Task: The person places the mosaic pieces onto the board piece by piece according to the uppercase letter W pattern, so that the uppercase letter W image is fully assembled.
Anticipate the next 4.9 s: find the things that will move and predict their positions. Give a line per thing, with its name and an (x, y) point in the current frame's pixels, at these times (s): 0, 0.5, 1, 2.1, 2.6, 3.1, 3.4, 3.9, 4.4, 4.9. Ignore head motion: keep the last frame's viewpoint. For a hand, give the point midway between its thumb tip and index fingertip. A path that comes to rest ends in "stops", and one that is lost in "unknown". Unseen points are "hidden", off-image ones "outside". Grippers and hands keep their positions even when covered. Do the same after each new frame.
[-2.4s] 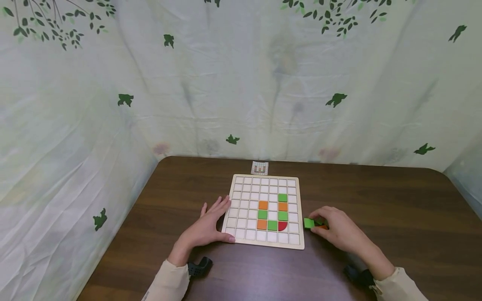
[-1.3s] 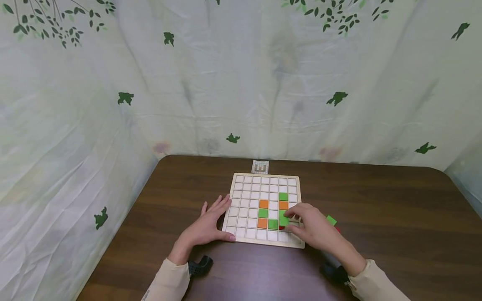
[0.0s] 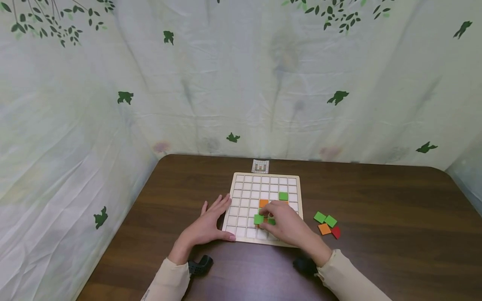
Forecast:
right hand: (252, 221) (247, 222) (246, 222) (254, 216) (283, 211) (310, 215) (320, 224) (326, 235) stops

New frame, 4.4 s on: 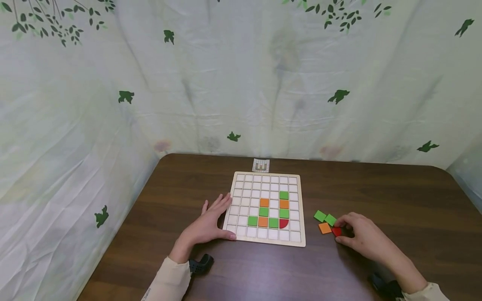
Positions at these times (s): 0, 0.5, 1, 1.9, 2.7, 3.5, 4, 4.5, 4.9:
red quarter-circle tile: (337, 232) (338, 232) (334, 228) (285, 223) (254, 221) (244, 218) stops
right hand: (327, 235) (327, 235) (322, 231) (278, 227) (246, 224) (236, 220) stops

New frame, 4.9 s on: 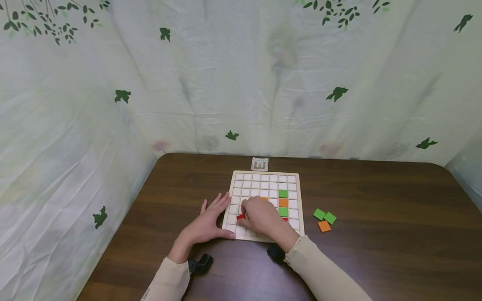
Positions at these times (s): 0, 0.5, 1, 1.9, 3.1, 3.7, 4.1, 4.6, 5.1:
green square tile: (319, 214) (319, 214) (319, 214) (319, 214) (319, 214) (319, 213) (319, 212) (315, 210) (303, 208)
right hand: (234, 219) (237, 219) (237, 219) (271, 214) (311, 212) (310, 214) (311, 214) (308, 211) (296, 210)

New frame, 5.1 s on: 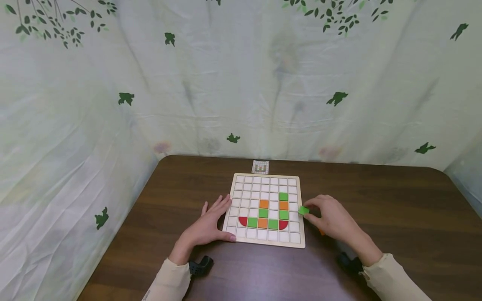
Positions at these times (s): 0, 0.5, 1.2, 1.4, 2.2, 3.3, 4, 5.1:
green square tile: (304, 211) (290, 210) (272, 210) (266, 210) (249, 207) (244, 211) stops
right hand: (297, 212) (283, 211) (264, 211) (259, 210) (242, 207) (236, 210) (253, 207) (308, 217)

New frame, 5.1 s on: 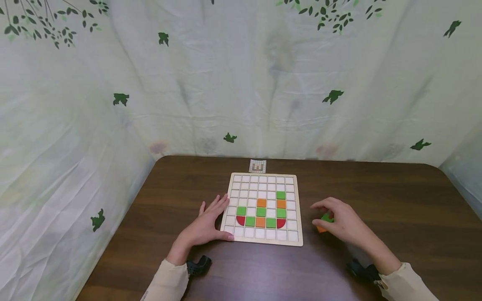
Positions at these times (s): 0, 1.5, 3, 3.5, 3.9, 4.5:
orange square tile: (321, 229) (321, 228) (299, 214) (286, 209) (274, 206) (261, 204)
right hand: (305, 215) (315, 230) (292, 215) (278, 211) (267, 209) (254, 205)

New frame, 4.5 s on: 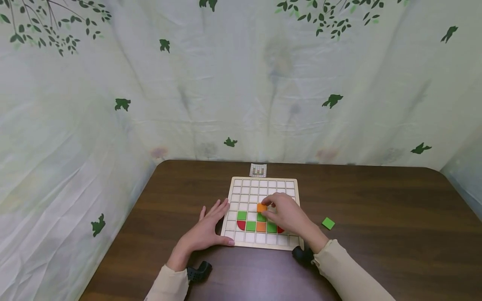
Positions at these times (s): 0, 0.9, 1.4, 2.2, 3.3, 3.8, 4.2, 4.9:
orange square tile: (262, 208) (246, 206) stops
right hand: (254, 209) (239, 206) (236, 205) (236, 205) (284, 212) (308, 214) (318, 218) (320, 224)

